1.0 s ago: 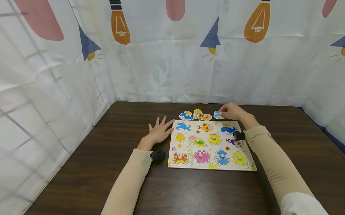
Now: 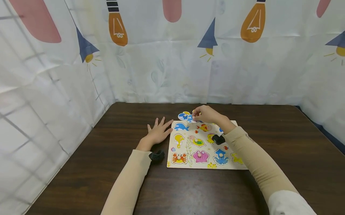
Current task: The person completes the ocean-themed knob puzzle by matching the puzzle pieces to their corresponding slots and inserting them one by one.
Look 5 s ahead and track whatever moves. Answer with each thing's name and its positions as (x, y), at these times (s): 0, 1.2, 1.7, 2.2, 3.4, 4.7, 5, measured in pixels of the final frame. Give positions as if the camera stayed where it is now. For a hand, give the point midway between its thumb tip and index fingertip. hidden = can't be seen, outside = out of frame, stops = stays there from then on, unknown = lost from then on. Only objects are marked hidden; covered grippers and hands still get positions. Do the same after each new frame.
light blue dolphin puzzle piece: (191, 119) (180, 126) stops
right hand: (188, 120) (175, 127) (175, 127) (174, 127) (197, 116) (200, 115) (201, 118)

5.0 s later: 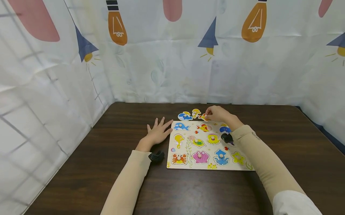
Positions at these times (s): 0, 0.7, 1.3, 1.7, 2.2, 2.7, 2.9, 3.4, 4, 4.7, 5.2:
orange and yellow fish puzzle piece: (205, 117) (204, 126) stops
right hand: (201, 118) (200, 125) (199, 128) (199, 128) (199, 129) (199, 129) (199, 129) (199, 129) (198, 125) (192, 107) (191, 111)

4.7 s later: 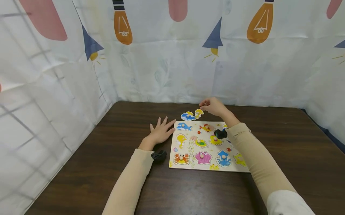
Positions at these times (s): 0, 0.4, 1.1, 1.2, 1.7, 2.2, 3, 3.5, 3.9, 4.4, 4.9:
yellow seahorse puzzle piece: (199, 113) (198, 114) (197, 115) (197, 114) (198, 114) (200, 114) (196, 123) (188, 133) (184, 139) (182, 141) (181, 141)
right hand: (196, 107) (194, 111) (193, 115) (193, 115) (194, 116) (195, 114) (190, 124) (183, 134) (178, 140) (175, 143) (175, 142)

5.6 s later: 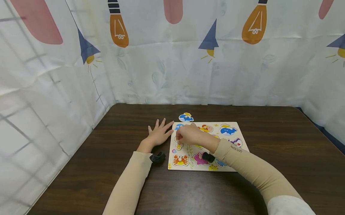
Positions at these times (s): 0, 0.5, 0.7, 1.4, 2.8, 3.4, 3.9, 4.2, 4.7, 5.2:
right hand: (172, 144) (172, 144) (172, 144) (176, 136) (182, 117) (180, 118) (181, 118) (182, 117) (183, 114) (190, 118)

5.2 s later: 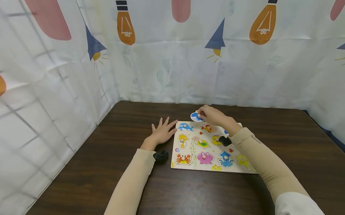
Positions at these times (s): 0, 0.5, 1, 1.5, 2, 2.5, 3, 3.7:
dark blue whale puzzle piece: (197, 117) (208, 121) (223, 126) (230, 129) stops
right hand: (194, 117) (206, 121) (220, 126) (227, 129) stops

